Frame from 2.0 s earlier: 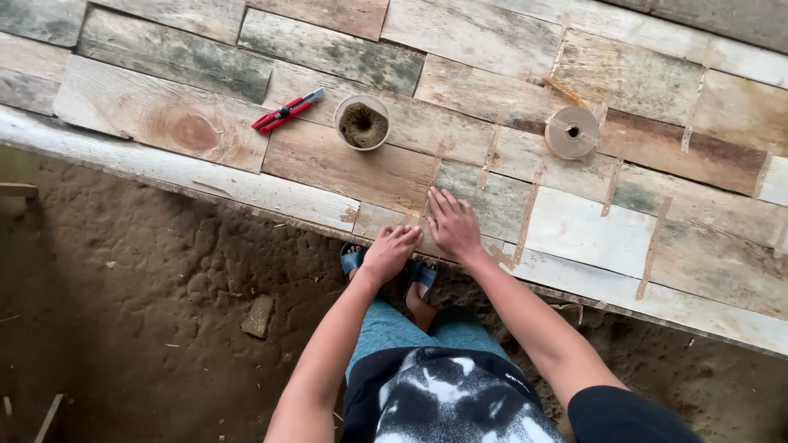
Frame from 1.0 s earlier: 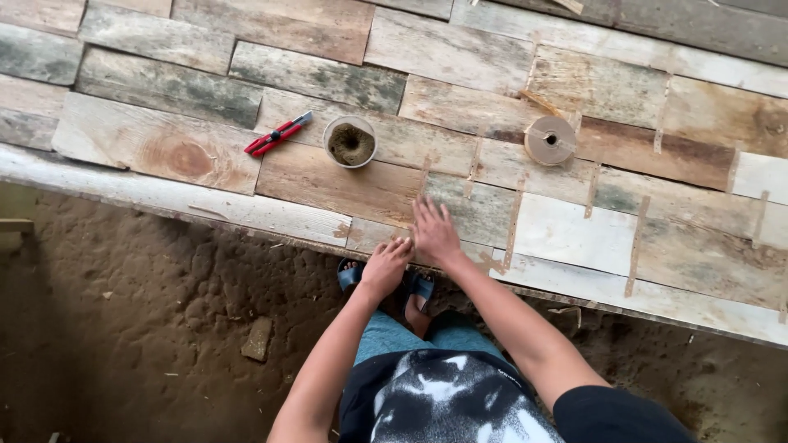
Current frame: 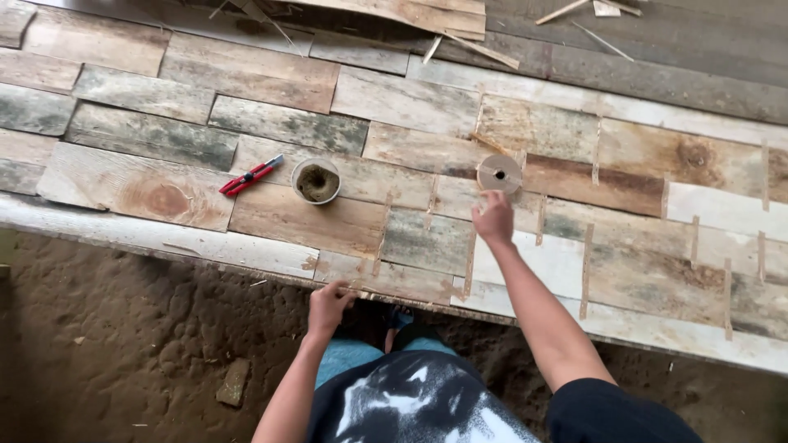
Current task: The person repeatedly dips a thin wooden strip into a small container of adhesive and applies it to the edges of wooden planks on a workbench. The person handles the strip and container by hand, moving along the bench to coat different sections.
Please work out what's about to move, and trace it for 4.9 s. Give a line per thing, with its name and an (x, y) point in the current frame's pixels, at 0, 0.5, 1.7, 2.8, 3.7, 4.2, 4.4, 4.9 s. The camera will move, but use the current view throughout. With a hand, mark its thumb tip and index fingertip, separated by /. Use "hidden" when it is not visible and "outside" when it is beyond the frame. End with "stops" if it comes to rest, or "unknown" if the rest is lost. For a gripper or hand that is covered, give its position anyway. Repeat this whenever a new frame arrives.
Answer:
roll of brown paper tape: (499, 175) (496, 170) (396, 222) (392, 235) stops
left hand: (359, 298)/(351, 287) (285, 310)/(296, 324) (304, 205)/(295, 204) (285, 217)/(285, 208) (284, 211)/(291, 204) (295, 195)/(300, 187) (301, 201)/(295, 177) (294, 189)/(284, 166)
right hand: (475, 206)/(481, 195) (479, 186)/(504, 167) (393, 248)/(403, 229) (429, 218)/(433, 219) (374, 135)/(384, 135) (349, 197)/(352, 205) (336, 201)/(336, 201) (333, 203)/(334, 200)

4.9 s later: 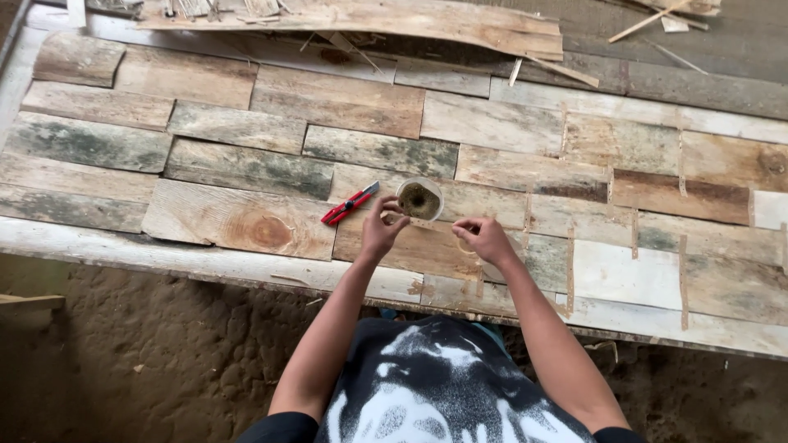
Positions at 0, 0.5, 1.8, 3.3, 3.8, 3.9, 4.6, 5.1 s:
roll of brown paper tape: (497, 256) (497, 256) (497, 256) (609, 255) (655, 267) stops
left hand: (409, 219)/(398, 197) (401, 230)/(387, 211) (394, 217)/(386, 200) (481, 218)/(468, 202) (525, 235)/(511, 219) (530, 240)/(519, 225) (511, 231)/(493, 218) (553, 228)/(547, 229)
right hand: (454, 233)/(453, 229) (458, 234)/(456, 229) (520, 251)/(516, 238) (585, 272)/(607, 257) (600, 262)/(616, 241) (569, 249)/(571, 218) (566, 242)/(559, 241) (580, 248)/(576, 242)

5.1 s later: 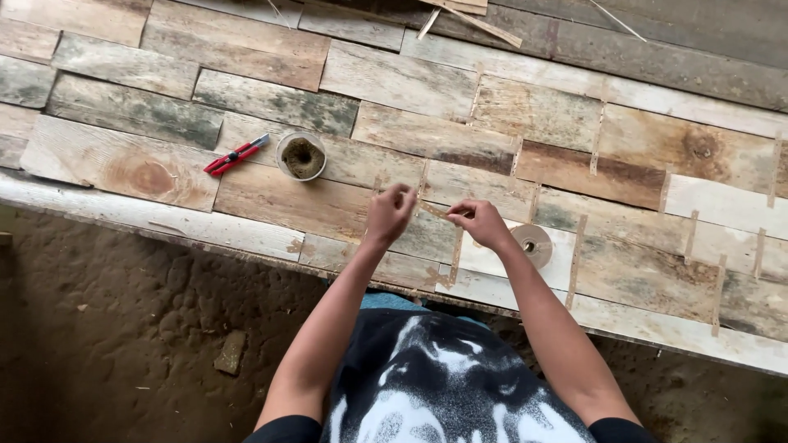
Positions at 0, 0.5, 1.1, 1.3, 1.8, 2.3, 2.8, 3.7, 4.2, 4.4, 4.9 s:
clear plastic cup with brown sponge: (300, 156) (300, 156) (300, 156) (300, 156) (300, 156) (300, 156) (300, 156) (300, 156) (300, 156) (300, 156) (313, 166)
short strip of brown tape: hidden hidden hidden hidden hidden hidden (419, 202) (426, 210) (409, 209) (407, 200) (348, 184)
left hand: (420, 194)/(418, 196) (443, 223)/(458, 201) (443, 234)/(457, 206) (440, 234)/(455, 204) (440, 235)/(457, 199) (434, 227)/(460, 186) (422, 197)/(410, 163) (418, 191)/(418, 185) (331, 192)/(325, 183) (299, 178)/(283, 176) (303, 179)/(298, 162)
right hand: (449, 218)/(448, 212) (445, 226)/(445, 217) (443, 232)/(446, 226) (443, 232)/(444, 227) (443, 235)/(444, 230) (442, 228)/(443, 224) (473, 184)/(480, 180) (433, 219)/(431, 216) (426, 206)/(424, 199) (415, 206)/(413, 201) (362, 186)/(363, 184)

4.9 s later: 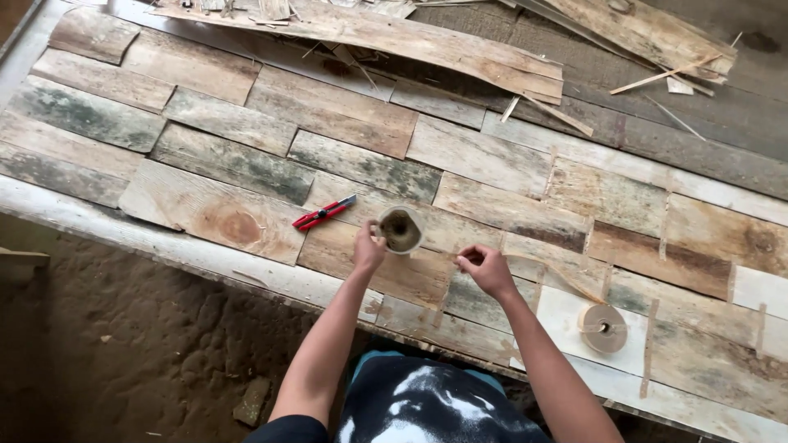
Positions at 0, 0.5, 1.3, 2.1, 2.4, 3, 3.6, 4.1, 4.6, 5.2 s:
clear plastic cup with brown sponge: (399, 230) (408, 249) (408, 249) (408, 249) (408, 249) (408, 249) (412, 233) (410, 217) stops
short strip of brown tape: (443, 255) (404, 250) (403, 251) (403, 247) (412, 259) (423, 265) (484, 247) (448, 270) (399, 286) (387, 290)
left hand: (382, 239)/(378, 222) (374, 259)/(368, 245) (416, 292)/(419, 255) (415, 286)/(414, 246) (411, 279)/(412, 243) (408, 279)/(412, 243) (406, 262)/(424, 247) (409, 264)/(423, 252) (384, 290)/(386, 286) (381, 310)/(370, 305)
right hand: (459, 258)/(458, 255) (423, 256)/(423, 253) (423, 259)/(418, 259) (419, 260)/(417, 265) (423, 263)/(418, 268) (433, 269)/(434, 274) (498, 264)/(499, 263) (463, 282)/(462, 281) (414, 282)/(415, 280) (395, 275)/(401, 274)

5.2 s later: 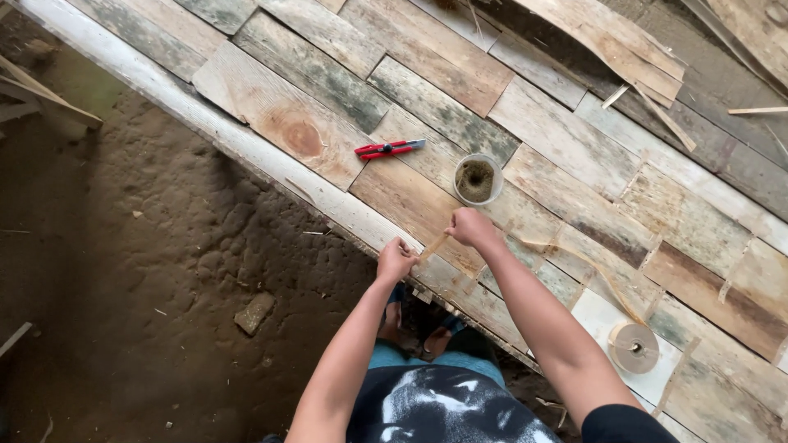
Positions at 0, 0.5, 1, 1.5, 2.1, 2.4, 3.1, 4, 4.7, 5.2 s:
short strip of brown tape: (433, 246) (425, 247) (425, 249) (424, 250) (423, 252) (419, 257) (415, 258) (414, 260) (420, 254) (420, 254)
left hand: (422, 264)/(411, 255) (413, 264)/(404, 257) (412, 265)/(406, 257) (412, 265)/(405, 258) (411, 268)/(405, 259) (411, 268)/(404, 260) (412, 269)/(405, 262) (402, 276)/(420, 263) (403, 281)/(417, 268) (407, 281)/(418, 271)
right hand: (446, 234)/(451, 234) (436, 227)/(441, 230) (435, 227)/(438, 231) (431, 236)/(439, 230) (449, 251)/(433, 235) (444, 262)/(427, 243) (437, 275)/(422, 253) (442, 274)/(420, 252) (445, 262)/(428, 243) (455, 261)/(433, 234)

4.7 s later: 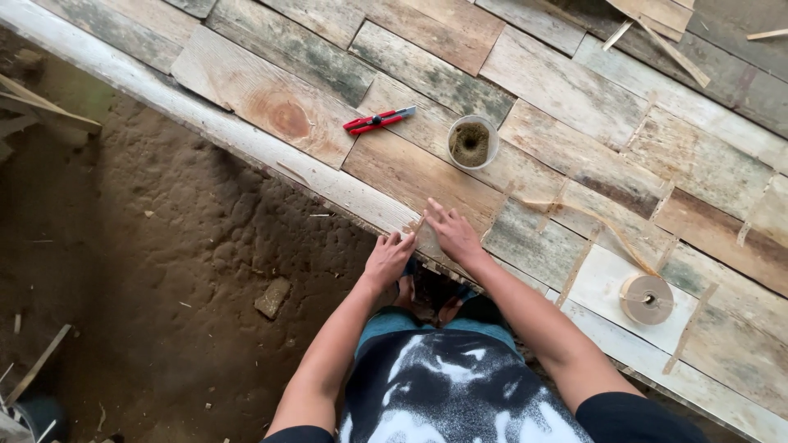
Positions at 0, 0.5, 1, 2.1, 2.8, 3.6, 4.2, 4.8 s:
roll of brown paper tape: (646, 299) (646, 299) (646, 299) (646, 299) (646, 299) (690, 313) (709, 332) (709, 332)
clear plastic cup with brown sponge: (472, 143) (472, 143) (472, 143) (472, 143) (502, 171) (555, 246) (556, 238) (562, 238)
left hand: (404, 254)/(416, 239) (408, 253)/(418, 242) (409, 251)/(413, 246) (435, 179)/(449, 164) (485, 197)/(498, 200) (546, 270)/(547, 273) (554, 273)/(561, 263) (581, 268)/(558, 269)
right hand: (444, 230)/(425, 212) (455, 228)/(429, 203) (450, 229)/(432, 205) (461, 221)/(462, 227) (601, 277)/(611, 272) (654, 312)/(695, 287) (627, 251)/(637, 240) (638, 278)/(647, 280)

